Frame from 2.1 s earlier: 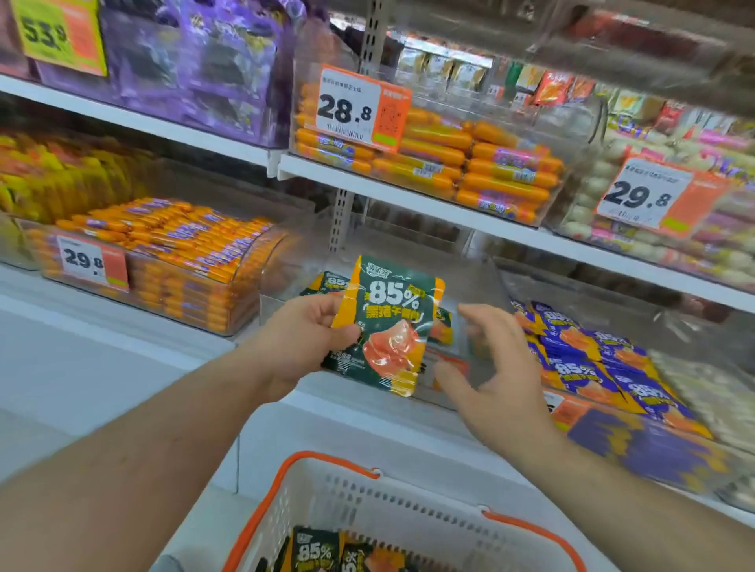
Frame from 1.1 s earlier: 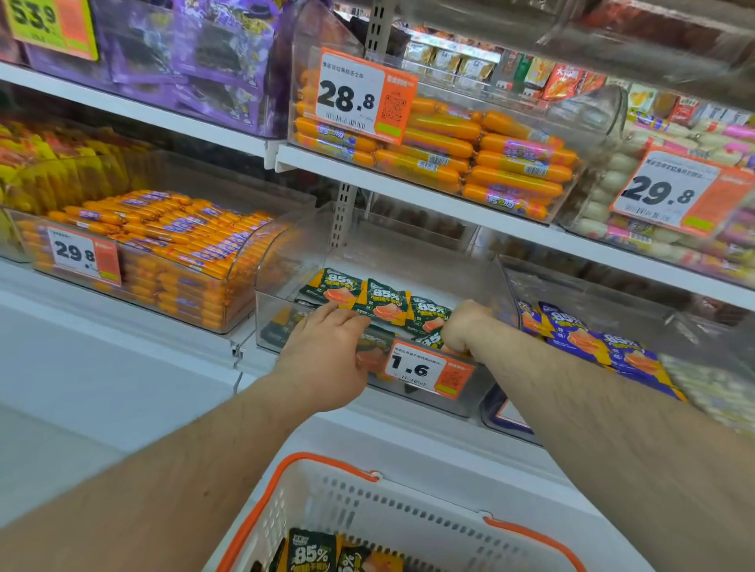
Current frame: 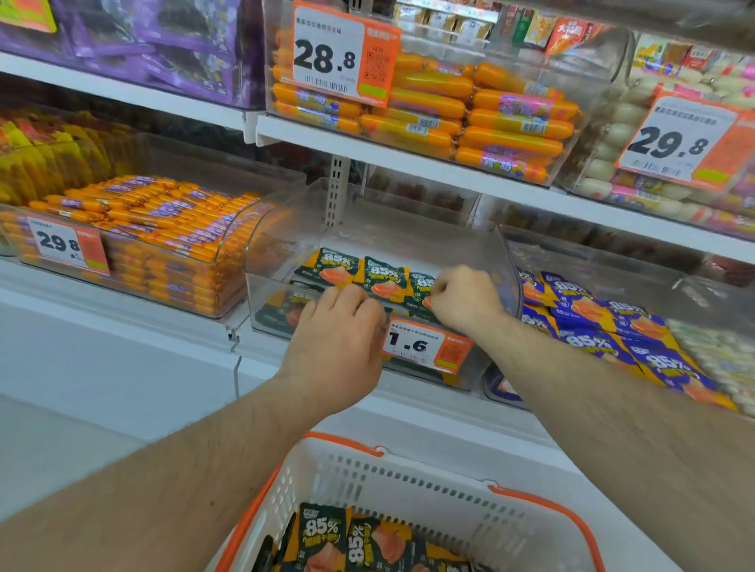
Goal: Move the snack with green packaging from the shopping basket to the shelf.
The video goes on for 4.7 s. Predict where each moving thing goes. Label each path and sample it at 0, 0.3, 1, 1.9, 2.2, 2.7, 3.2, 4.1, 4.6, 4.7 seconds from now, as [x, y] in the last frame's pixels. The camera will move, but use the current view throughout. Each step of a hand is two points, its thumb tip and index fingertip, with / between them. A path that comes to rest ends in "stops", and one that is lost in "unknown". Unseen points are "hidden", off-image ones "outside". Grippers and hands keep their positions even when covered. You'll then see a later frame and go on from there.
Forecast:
green and yellow 85% snack packet: [377, 544] [377, 544] [373, 549] [367, 414] [358, 321] [356, 256] [326, 260] [332, 266] stops
left hand: [369, 345]/[374, 325] [347, 474]/[338, 470] [354, 478]/[354, 473] [345, 392]/[358, 381] [341, 314]/[343, 297] [286, 266]/[267, 218] [276, 267]/[268, 237] [313, 435]/[310, 434] [330, 452]/[328, 456] [329, 447]/[328, 450]
right hand: [439, 294]/[434, 300] [404, 463]/[400, 470] outside/[378, 529] [407, 356]/[380, 397] [382, 350]/[364, 327] [374, 267]/[374, 245] [330, 278]/[340, 272] [358, 368]/[365, 375] [318, 551]/[339, 546] [315, 545]/[334, 554]

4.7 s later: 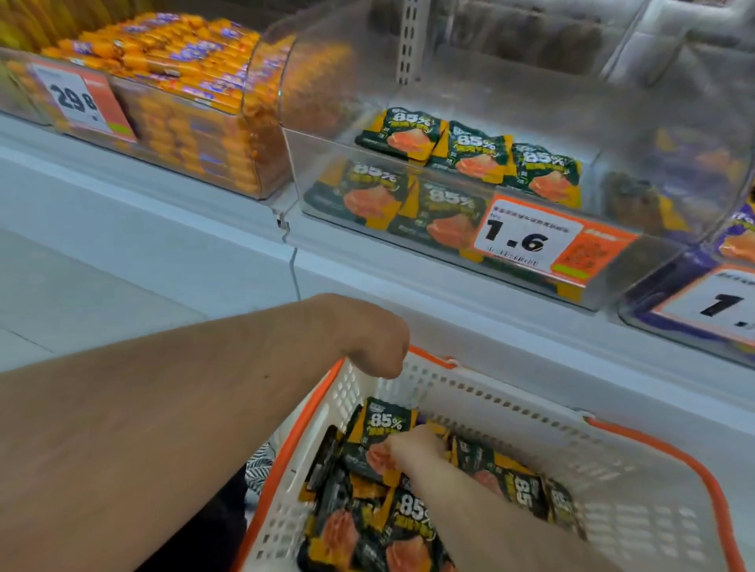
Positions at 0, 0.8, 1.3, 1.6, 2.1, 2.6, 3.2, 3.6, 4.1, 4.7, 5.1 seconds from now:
green and yellow 85% snack packet: [380, 441] [418, 347] [456, 176] [507, 97] [473, 138] [469, 146] [475, 149] stops
green and yellow 85% snack packet: [505, 485] [505, 485] [505, 485] [505, 485] [505, 485] [505, 485] [505, 485] [505, 485] [507, 487] [459, 386] [437, 265]
left hand: [395, 358]/[394, 359] [385, 327]/[385, 310] [384, 73]/[399, 57] [352, 128]/[392, 107] [366, 124]/[398, 149] [368, 130]/[400, 154] [443, 213]/[446, 234] [393, 377]/[383, 383] [419, 384]/[415, 389] [393, 353]/[370, 336] [415, 265]/[438, 256]
right hand: [380, 438]/[399, 448] [457, 325]/[448, 319] [506, 214]/[491, 169] [539, 121]/[536, 81] [501, 153]/[490, 141] [478, 177]/[490, 146] [505, 69]/[498, 65] [441, 367]/[445, 377] [467, 509]/[493, 456] [475, 351]/[470, 344] [487, 232]/[462, 203]

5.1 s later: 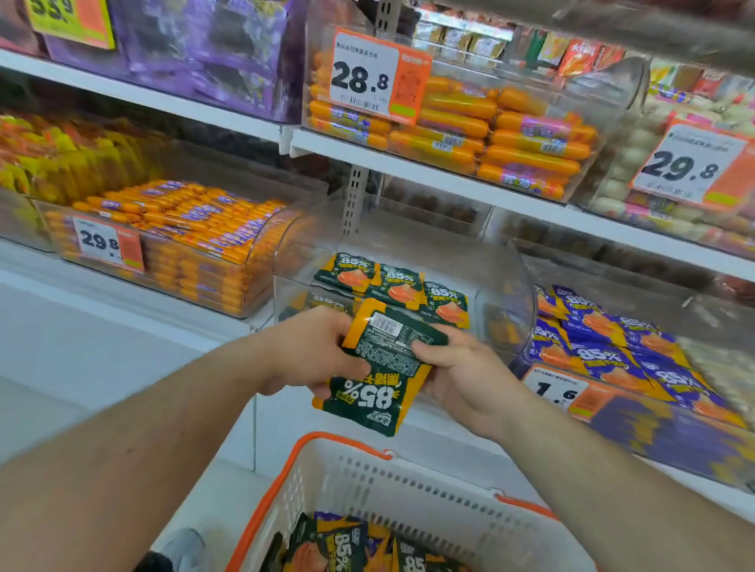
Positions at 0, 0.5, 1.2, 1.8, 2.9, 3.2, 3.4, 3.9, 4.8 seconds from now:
green and yellow 85% snack packet: [377, 367] [375, 269] [448, 293] [441, 300] [447, 297] stops
green and yellow 85% snack packet: outside outside outside outside outside outside outside [372, 489] [364, 259]
left hand: [364, 367]/[378, 361] [356, 275]/[373, 256] [378, 301]/[382, 310] [380, 301]/[384, 316] [368, 490]/[357, 483] [381, 480]/[372, 478] [381, 481]/[374, 480] [378, 429]/[373, 394] [284, 263]/[290, 262]
right hand: [406, 346]/[391, 328] [412, 269]/[398, 268] [447, 290]/[447, 283] [439, 315]/[456, 309] [416, 562]/[415, 563] outside outside/[386, 571] [387, 469]/[385, 456] [381, 265]/[375, 259]

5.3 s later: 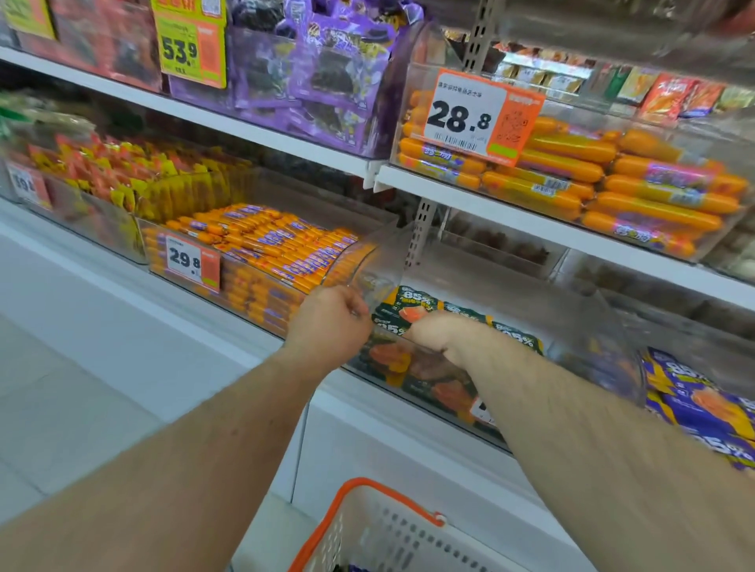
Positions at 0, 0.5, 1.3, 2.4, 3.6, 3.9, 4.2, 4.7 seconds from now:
green and yellow 85% snack packet: hidden hidden outside [423, 459] [452, 374] [451, 376] stops
left hand: [362, 314]/[369, 315] [401, 401]/[372, 401] [406, 554]/[393, 543] [398, 459]/[400, 433] [403, 342]/[407, 328] [411, 349]/[415, 330] [443, 430]/[451, 443] [395, 552]/[392, 539]
right hand: [411, 340]/[411, 350] [418, 325]/[413, 332] outside [480, 415]/[466, 410] [469, 371]/[466, 381] [467, 374]/[476, 390] [494, 335]/[489, 318] outside

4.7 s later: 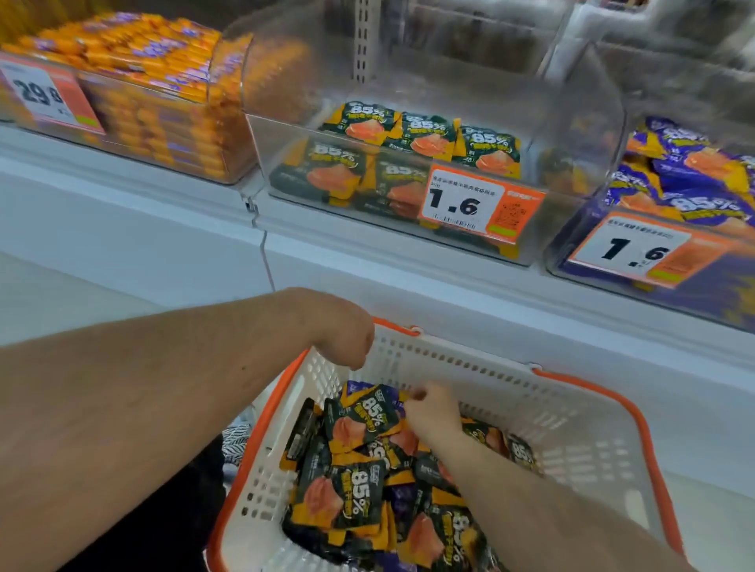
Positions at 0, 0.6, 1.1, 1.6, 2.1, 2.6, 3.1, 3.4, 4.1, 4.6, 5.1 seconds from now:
green and yellow 85% snack packet: [363, 421] [361, 414] [398, 315] [408, 91] [492, 122] [487, 160] [472, 228] [473, 237] stops
green and yellow 85% snack packet: [484, 439] [484, 439] [484, 439] hidden hidden hidden hidden hidden [476, 447] [474, 444] [429, 403]
left hand: [362, 357]/[364, 350] [364, 334]/[347, 349] [389, 285]/[378, 250] [389, 161]/[392, 169] [369, 170]/[375, 129] [365, 181]/[376, 126] [372, 186]/[379, 125] [418, 223]/[445, 179] [406, 368]/[394, 362] [414, 375]/[408, 373] [397, 337]/[393, 328]
right hand: [413, 401]/[409, 403] [385, 412]/[381, 405] [445, 274]/[432, 267] [457, 114]/[456, 72] [518, 117]/[511, 127] [505, 162]/[514, 161] [478, 170]/[483, 185] [487, 176]/[487, 192] [475, 422]/[472, 414] [478, 468]/[488, 469] [442, 372]/[441, 384]

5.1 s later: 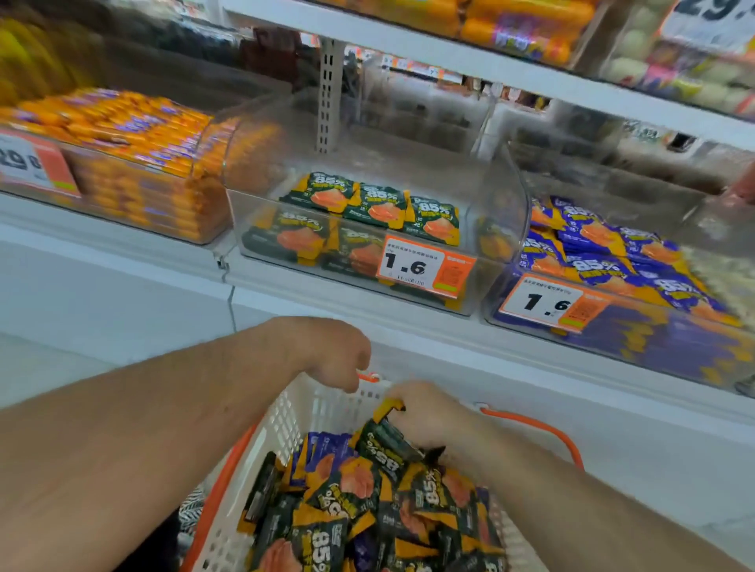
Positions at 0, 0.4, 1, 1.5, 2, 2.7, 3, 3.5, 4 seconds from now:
green and yellow 85% snack packet: [389, 443] [336, 333] [332, 177] [326, 172] [318, 182] stops
green and yellow 85% snack packet: [400, 477] [400, 477] [400, 477] [400, 477] [400, 477] [400, 477] [400, 477] [405, 489] [385, 430]
left hand: [358, 380]/[354, 372] [342, 330]/[345, 312] [306, 189]/[307, 147] [300, 215]/[292, 204] [299, 211]/[294, 199] [312, 269]/[327, 267] [313, 388]/[304, 385] [341, 406]/[339, 399] [356, 410]/[342, 401]
right hand: [400, 413]/[400, 424] [365, 265]/[353, 291] [379, 203]/[362, 174] [339, 179]/[343, 173] [321, 199]/[329, 175] [321, 164]/[326, 175] [354, 326]/[355, 333] [407, 503]/[434, 465] [398, 415]/[399, 425]

